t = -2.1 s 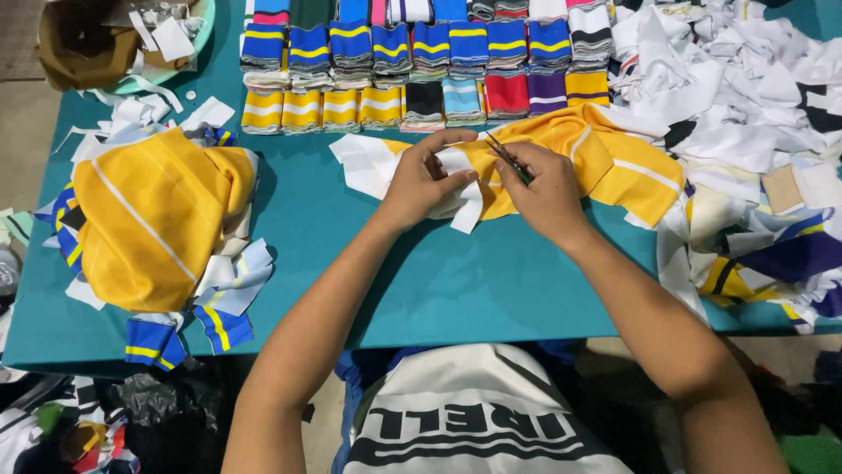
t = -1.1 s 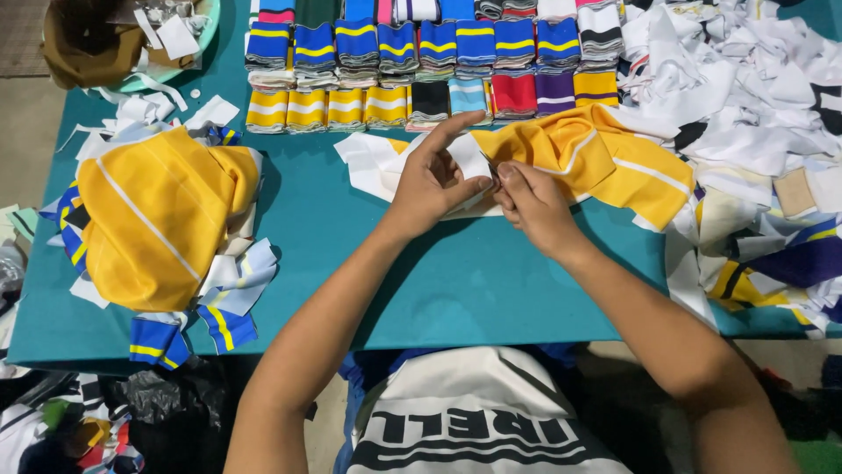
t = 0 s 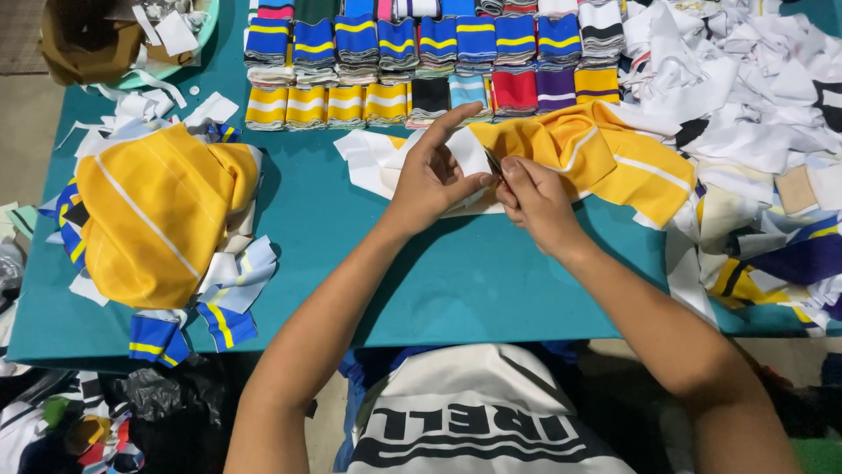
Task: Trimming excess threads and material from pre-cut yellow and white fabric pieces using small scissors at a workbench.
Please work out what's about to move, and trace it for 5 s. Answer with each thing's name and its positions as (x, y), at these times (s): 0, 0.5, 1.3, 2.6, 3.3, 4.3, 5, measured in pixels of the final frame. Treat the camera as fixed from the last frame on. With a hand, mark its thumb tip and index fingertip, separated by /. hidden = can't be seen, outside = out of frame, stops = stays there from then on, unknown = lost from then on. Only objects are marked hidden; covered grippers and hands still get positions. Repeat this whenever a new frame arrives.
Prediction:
small thread snips: (496, 166) (499, 174) (503, 181) (620, 146) hidden (543, 139) (479, 167)
yellow fabric piece with white edging: (553, 151) (551, 150) (557, 148) (528, 180) (600, 125) (533, 153) (556, 142)
left hand: (492, 179)/(479, 104) (495, 187)/(485, 108) (496, 197)/(490, 112) (437, 175)/(454, 153) (430, 118)/(417, 24) (471, 158)/(473, 122) (465, 155)/(450, 93)
right hand: (506, 154)/(505, 198) (506, 155)/(502, 190) (507, 152)/(503, 191) (587, 173)/(591, 133) unknown

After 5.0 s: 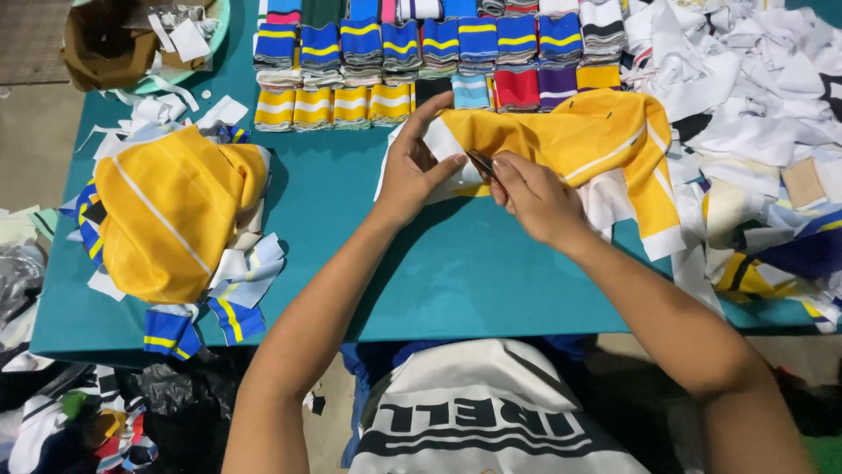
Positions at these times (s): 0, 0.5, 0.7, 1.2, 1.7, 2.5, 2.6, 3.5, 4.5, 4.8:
small thread snips: (483, 167) (489, 175) (490, 176) (492, 175) (492, 172) (499, 178) (498, 177) (503, 181) (519, 159) (551, 141)
yellow fabric piece with white edging: (559, 141) (558, 142) (559, 143) (562, 142) (562, 140) (564, 139) (564, 138) (567, 139) (565, 135) (532, 150)
left hand: (468, 155)/(453, 94) (483, 175)/(469, 105) (483, 177)/(470, 107) (484, 175)/(468, 107) (483, 174)/(466, 104) (493, 186)/(480, 110) (494, 186)/(482, 110) (501, 199)/(489, 108) (493, 191)/(478, 109) (477, 155)/(480, 134)
right hand: (500, 158)/(489, 191) (495, 156)/(496, 203) (496, 156)/(499, 202) (497, 156)/(502, 200) (496, 154)/(501, 199) (502, 158)/(501, 197) (502, 158)/(500, 196) (506, 155)/(502, 192) (508, 157)/(514, 163) (537, 154)/(547, 122)

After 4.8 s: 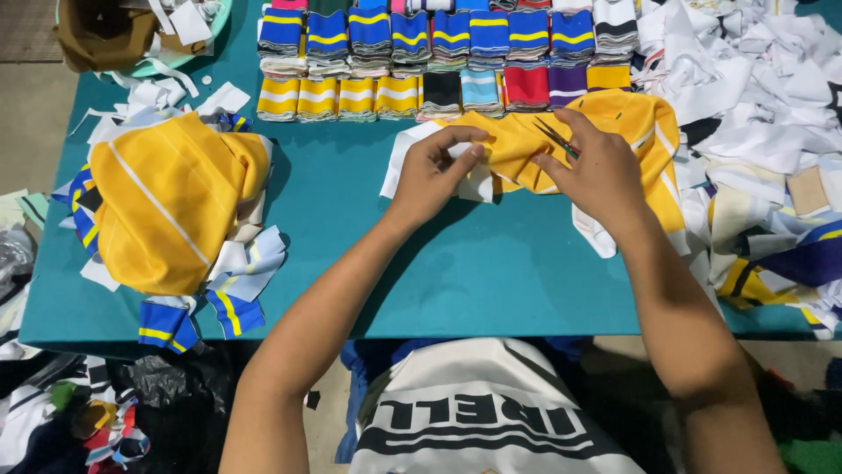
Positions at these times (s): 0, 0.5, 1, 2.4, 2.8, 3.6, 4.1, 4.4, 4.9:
small thread snips: (558, 138) (568, 160) (627, 130) (639, 127) (638, 118) (571, 130) (569, 133) (511, 171) (508, 172)
yellow fabric piece with white edging: (539, 147) (542, 163) (521, 146) (529, 144) (542, 162) (555, 165) (549, 161) (563, 143) (580, 140)
left hand: (483, 151)/(487, 129) (459, 137)/(470, 114) (405, 102)/(396, 67) (408, 107)/(426, 83) (465, 149)/(467, 106) (485, 157)/(490, 114) (480, 157)/(466, 100) (471, 154)/(448, 84) (499, 170)/(489, 92)
right hand: (543, 152)/(555, 118) (535, 182)/(550, 173) (614, 134)/(615, 115) (619, 132)/(618, 113) (608, 103)/(617, 82) (551, 143)/(538, 130) (555, 136)/(547, 129) (513, 168)/(496, 178) (515, 151)/(507, 185)

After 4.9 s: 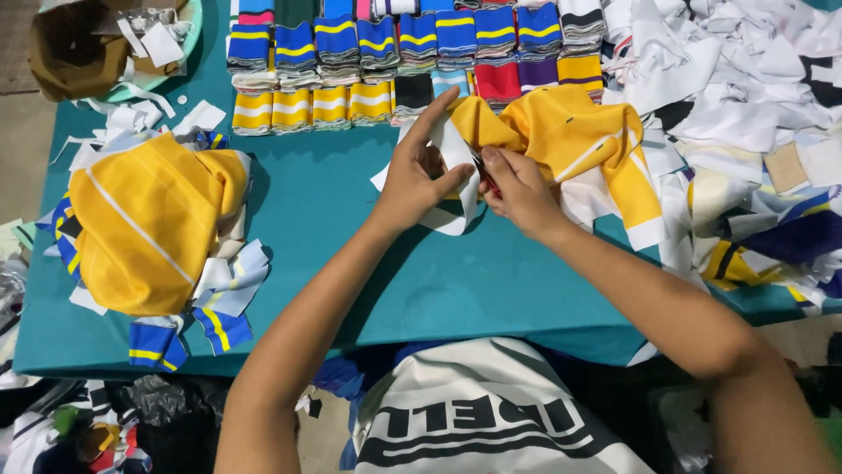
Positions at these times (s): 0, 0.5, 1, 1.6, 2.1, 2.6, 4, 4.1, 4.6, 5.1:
left hand: (470, 166)/(452, 90) (476, 157)/(454, 85) (476, 165)/(451, 90) (475, 165)/(446, 89) (480, 172)/(454, 94) (483, 179)/(459, 95) (488, 189)/(471, 101) (488, 189)/(470, 101) (486, 189)/(468, 101) (481, 184)/(461, 94)

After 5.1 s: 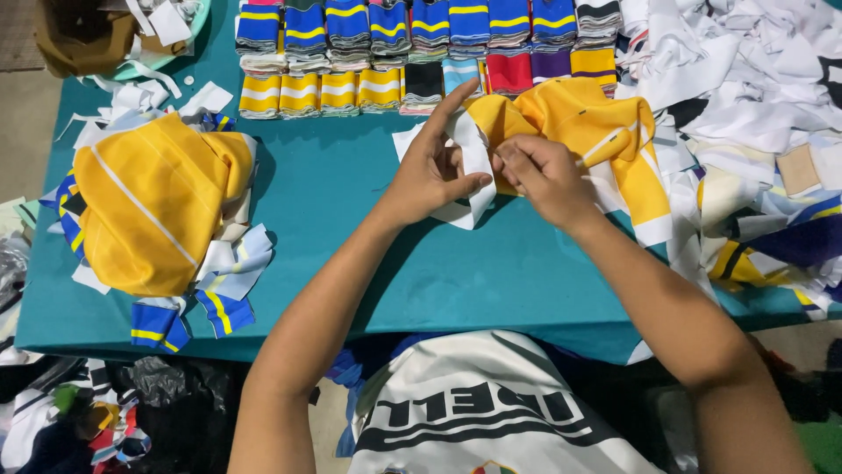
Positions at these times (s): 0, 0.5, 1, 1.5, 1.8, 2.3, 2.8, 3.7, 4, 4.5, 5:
small thread snips: (507, 163) (571, 130) (569, 140) (611, 128) (721, 86) (612, 142) (794, 51) (684, 37) (572, 113) (497, 166) (507, 154)
yellow fabric piece with white edging: (559, 124) (504, 120) (483, 98) (509, 175) (543, 154) (510, 183) (563, 152) (513, 124) (508, 151) (530, 129) (531, 129)
left hand: (492, 176)/(475, 82) (449, 136)/(414, 37) (422, 139)/(374, 11) (399, 152)/(416, 144) (388, 136)/(416, 122) (386, 174)/(422, 143) (402, 107)/(420, 88) (411, 115)/(400, 69) (452, 157)/(461, 123) (454, 148)/(443, 99) (456, 167)/(456, 118)
right hand: (501, 151)/(507, 175) (566, 135)/(572, 125) (555, 149)/(548, 141) (572, 147)/(594, 115) (676, 100)/(659, 101) (586, 155)/(589, 152) (703, 83)/(732, 95) (611, 63)/(620, 58) (536, 115)/(543, 101) (481, 164)/(483, 128) (497, 148)/(491, 140)

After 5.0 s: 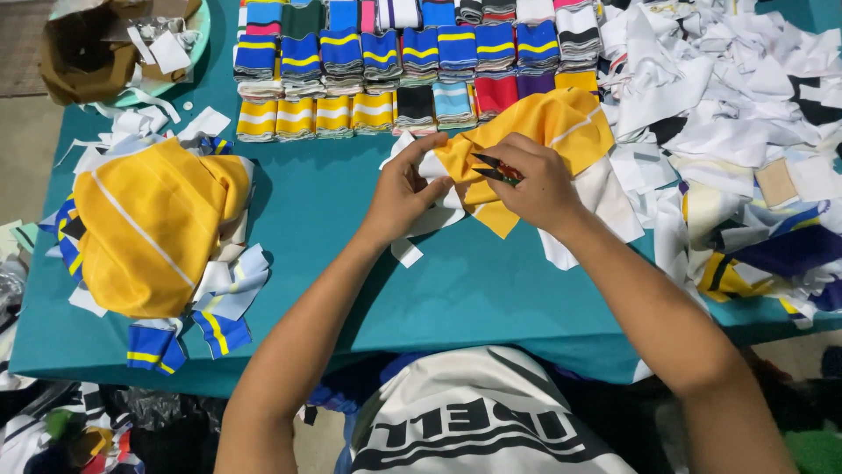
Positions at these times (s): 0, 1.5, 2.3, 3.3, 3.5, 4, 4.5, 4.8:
small thread snips: (497, 170) (526, 152) (485, 168) (488, 174) stops
left hand: (448, 183)/(447, 136) (457, 138)/(442, 87) (471, 163)/(464, 104) (483, 176)/(470, 108) (484, 177)/(472, 105) (481, 164)/(469, 103) (473, 162)/(470, 107) (474, 166)/(474, 110)
right hand: (488, 164)/(481, 157) (508, 154)/(517, 147) (504, 159)/(494, 198) (492, 156)/(492, 198) (492, 156)/(493, 198) (495, 154)/(497, 199) (496, 162)/(499, 192) (496, 163)/(499, 191)

